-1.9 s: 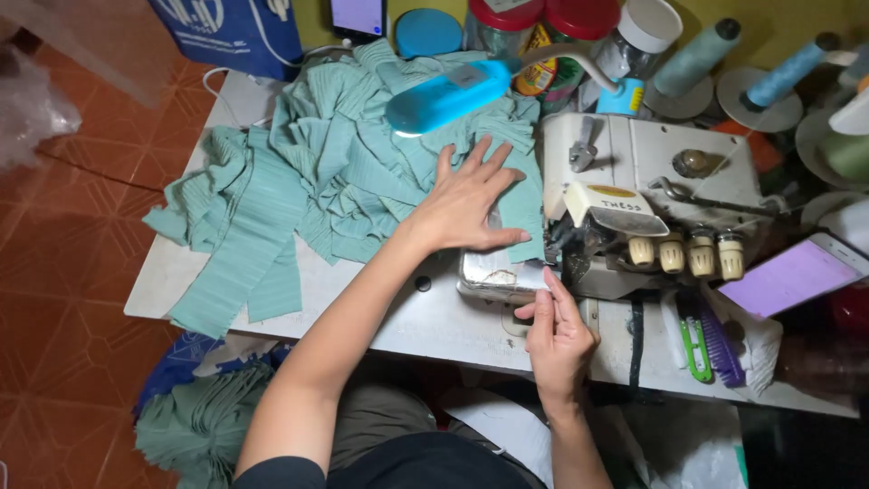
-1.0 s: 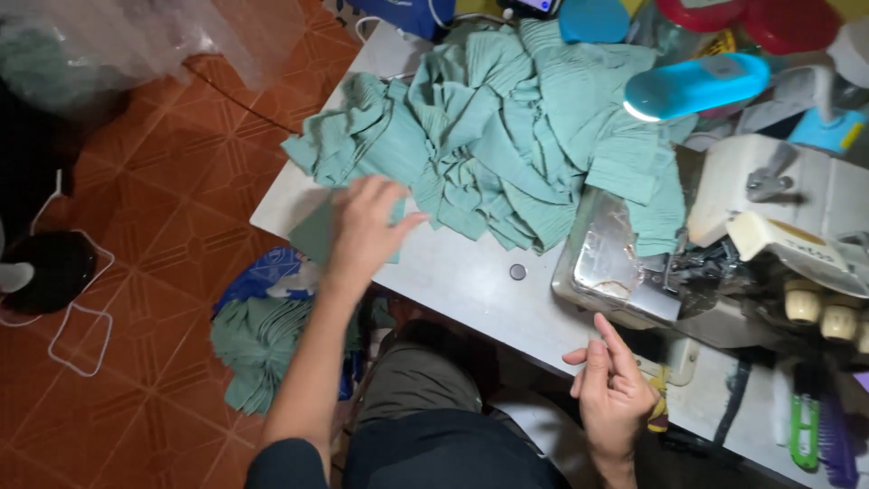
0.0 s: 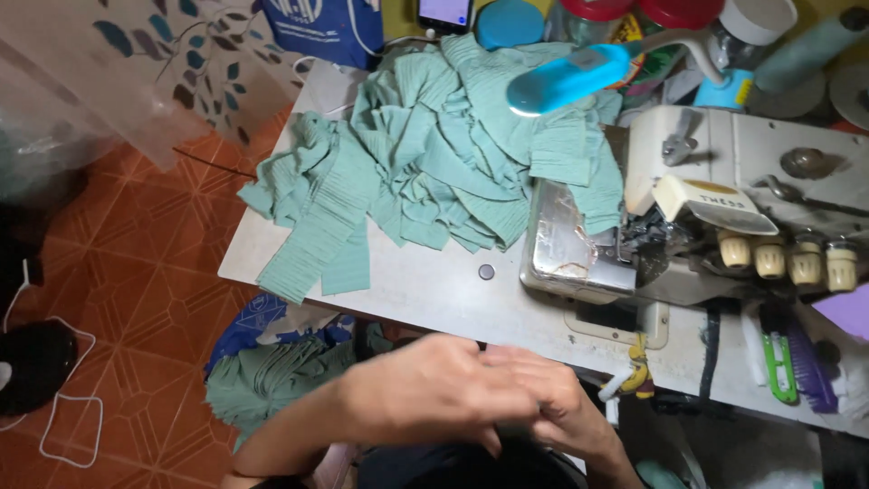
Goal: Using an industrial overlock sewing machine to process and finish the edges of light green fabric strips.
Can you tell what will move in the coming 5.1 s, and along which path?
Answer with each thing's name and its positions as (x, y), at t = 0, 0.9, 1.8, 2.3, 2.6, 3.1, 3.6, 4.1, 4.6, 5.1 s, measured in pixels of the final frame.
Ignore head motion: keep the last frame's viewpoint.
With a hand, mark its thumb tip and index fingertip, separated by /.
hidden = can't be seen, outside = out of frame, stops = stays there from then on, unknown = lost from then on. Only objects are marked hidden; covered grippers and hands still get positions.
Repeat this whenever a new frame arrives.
light green ribbed fabric strip: (509, 437) (586, 334) (595, 310) (596, 265) (601, 249) (599, 206) (606, 196) (588, 163) (590, 175) (590, 175)
left hand: (508, 455)/(506, 417) (614, 247)/(622, 224) (609, 262)/(614, 195) (603, 179)/(593, 128) (585, 139)/(563, 115) (606, 319)/(605, 263) (605, 256)/(601, 200) (588, 184)/(578, 122) (512, 175)/(523, 166) (298, 258)/(288, 259)
right hand: (510, 417)/(480, 384) (557, 371)/(537, 350) (568, 372)/(609, 342) (568, 374)/(602, 345) (579, 369)/(612, 339) (588, 334)/(612, 307) (609, 300)/(614, 272) (803, 382)/(791, 388) outside outside

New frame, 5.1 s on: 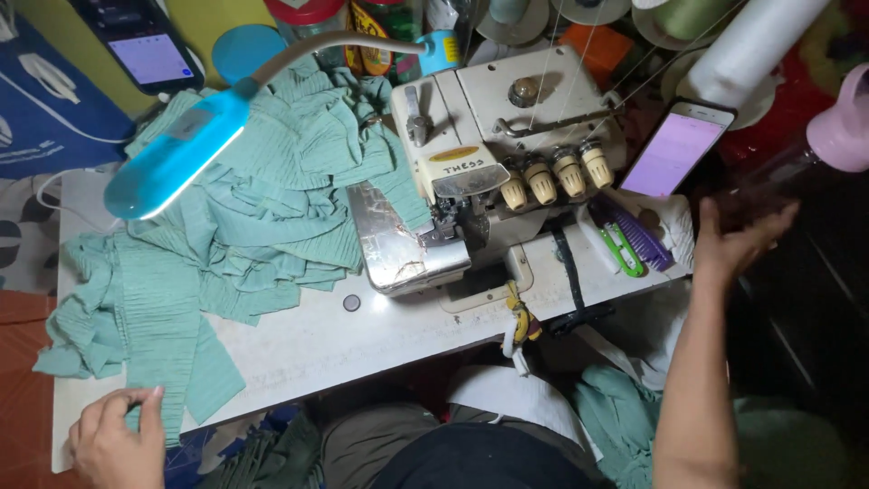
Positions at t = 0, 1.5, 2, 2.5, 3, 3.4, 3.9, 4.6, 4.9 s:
light green ribbed fabric strip: (156, 333) (136, 354) (168, 360) (324, 310) (447, 304) (453, 308) (451, 300) (435, 269) (421, 242)
dark translucent bottle with pink lid: (794, 170) hidden hidden hidden (697, 229) stops
left hand: (159, 392)/(146, 400) (94, 409)/(93, 404) (203, 451)/(204, 461) outside/(380, 457) (447, 328)/(432, 272) (445, 302)/(433, 251) (436, 273)/(416, 208) (390, 189)/(361, 167) (445, 297)/(436, 289)
right hand: (707, 203)/(798, 202) (322, 404)/(306, 403) (170, 322)/(148, 352) (272, 226)/(259, 206) (442, 305)/(435, 300) (450, 315)/(438, 293) (464, 347)/(484, 298) (456, 359)/(464, 318) (455, 350)/(465, 311)

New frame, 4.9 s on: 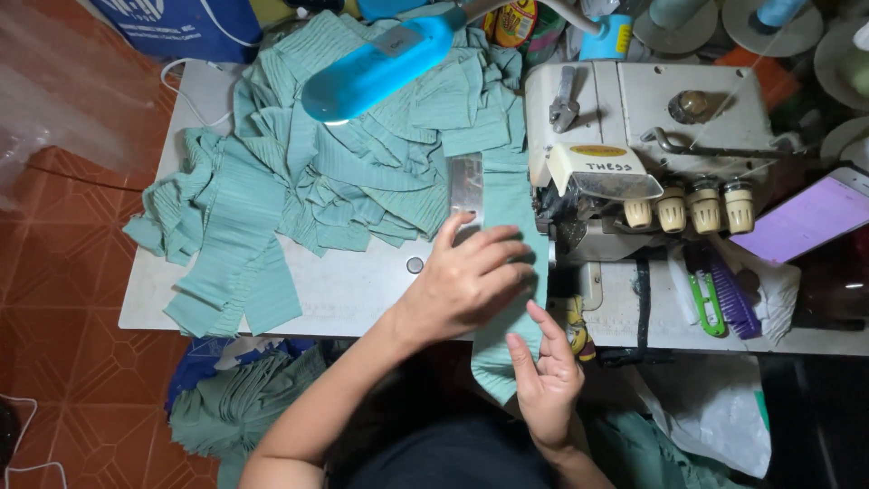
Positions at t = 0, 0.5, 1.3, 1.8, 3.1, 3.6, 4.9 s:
light green ribbed fabric strip: (513, 224) (519, 223) (506, 164) (495, 126) stops
light green ribbed fabric strip: (231, 251) (231, 251) (231, 251) (231, 251) (305, 296) (488, 327) (516, 305)
left hand: (530, 285)/(523, 274) (526, 301)/(526, 231) (520, 205)/(503, 134) (465, 68)/(472, 66) (413, 396)/(409, 411) (499, 241)/(517, 243) (522, 253)/(524, 198)
right hand: (511, 340)/(532, 305) (524, 313)/(539, 280) (539, 266)/(534, 244) (506, 316)/(509, 284) (391, 409)/(383, 348) (486, 340)/(479, 326) (508, 353)/(524, 318)

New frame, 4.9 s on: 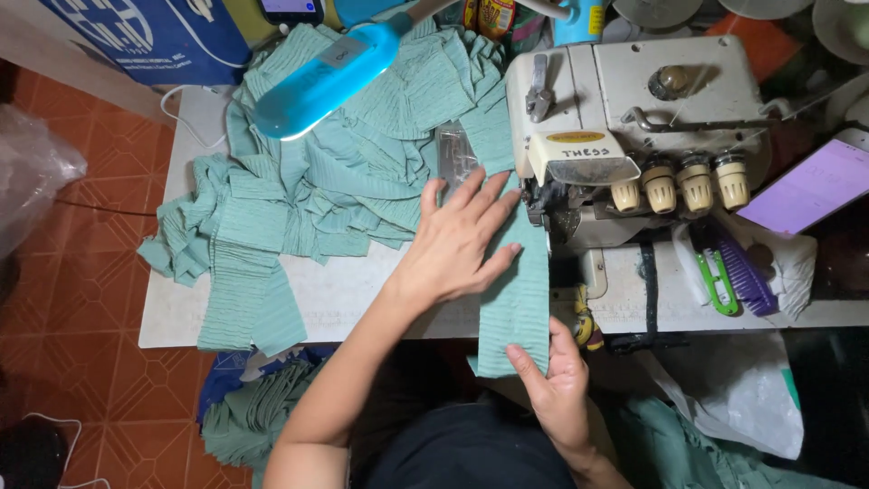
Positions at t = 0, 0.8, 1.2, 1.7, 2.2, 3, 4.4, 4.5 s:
light green ribbed fabric strip: (516, 299) (511, 239) (510, 214) (464, 150) (444, 131) stops
light green ribbed fabric strip: (238, 285) (238, 285) (238, 285) (238, 285) (238, 285) (238, 285) (447, 268) (483, 267)
left hand: (517, 246)/(515, 191) (497, 126)/(469, 94) (440, 72)/(433, 87) (333, 26)/(349, 42) (282, 26)/(296, 19) (238, 235)/(227, 241) (475, 436)/(464, 405) (485, 392)/(479, 342)
right hand: (512, 348)/(526, 311) (514, 353)/(543, 310) (521, 334)/(547, 293) (520, 287)/(533, 257) (532, 262)/(534, 236) (503, 312)/(497, 286) (422, 184)/(406, 170) (476, 236)/(455, 225)

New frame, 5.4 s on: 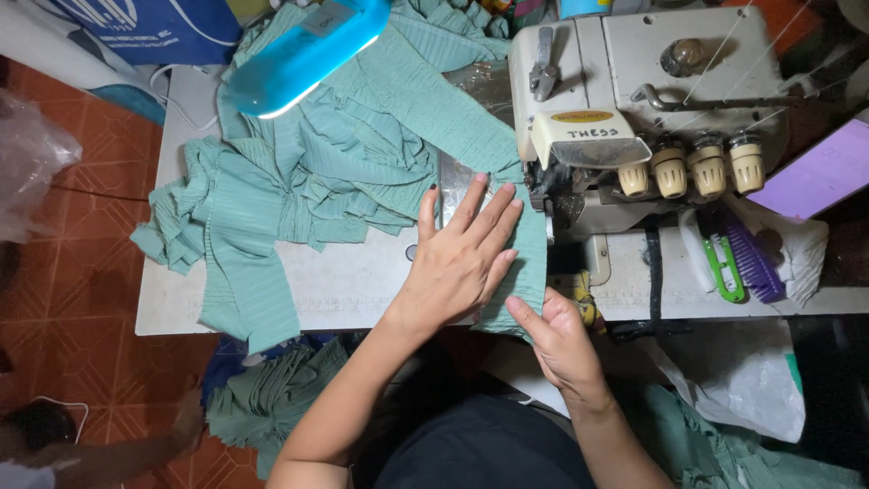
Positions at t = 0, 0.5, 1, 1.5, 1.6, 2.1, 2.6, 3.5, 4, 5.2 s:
light green ribbed fabric strip: (520, 272) (518, 265) (509, 228) (505, 206) (507, 202) (506, 187) (496, 158) (480, 109) stops
light green ribbed fabric strip: (248, 272) (248, 272) (248, 272) (248, 272) (248, 272) (248, 272) (248, 272) (248, 272) (246, 260) (506, 293)
left hand: (518, 252)/(521, 202) (528, 214)/(506, 137) (502, 133)/(473, 72) (483, 119)/(477, 115) (516, 204)/(495, 204) (525, 274)/(516, 201) (519, 203)/(503, 135) (321, 207)/(309, 202) (246, 334)/(255, 325) (498, 220)/(502, 214)
right hand: (507, 290)/(499, 277) (515, 317)/(512, 291) (510, 335)/(547, 287) (519, 328)/(538, 289) (519, 322)/(539, 285) (522, 282)/(539, 246) (534, 251)/(533, 221) (505, 290)/(507, 255) (444, 305)/(435, 277) (489, 328)/(475, 328)

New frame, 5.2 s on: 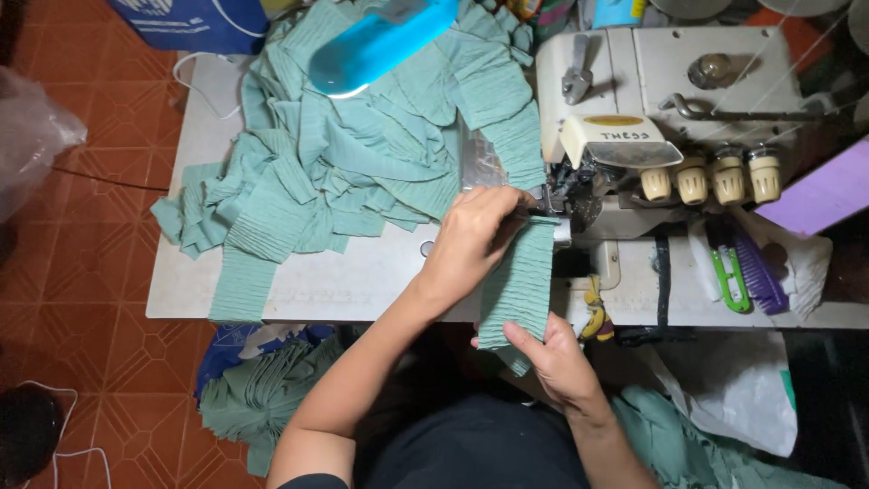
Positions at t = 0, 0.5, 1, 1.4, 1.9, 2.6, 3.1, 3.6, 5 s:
light green ribbed fabric strip: (519, 292) (524, 286) (528, 283) (531, 259) (531, 220) (525, 200) (517, 160) (508, 127) (491, 121)
light green ribbed fabric strip: (258, 244) (258, 244) (258, 244) (258, 244) (258, 244) (258, 244) (258, 244) (258, 244) (362, 264)
left hand: (519, 219)/(523, 212) (531, 203)/(532, 186) (547, 224)/(533, 209) (534, 205)/(534, 142) (515, 127)/(493, 85) (534, 282)/(530, 210) (530, 202)/(523, 138) (511, 136)/(490, 76) (409, 355)/(417, 359)
right hand: (501, 324)/(487, 324) (506, 332)/(491, 324) (517, 327)/(512, 307) (527, 320)/(568, 275) (529, 322)/(553, 280) (531, 296)/(556, 256) (539, 266)/(543, 234) (534, 259)/(549, 217) (341, 226)/(322, 231)

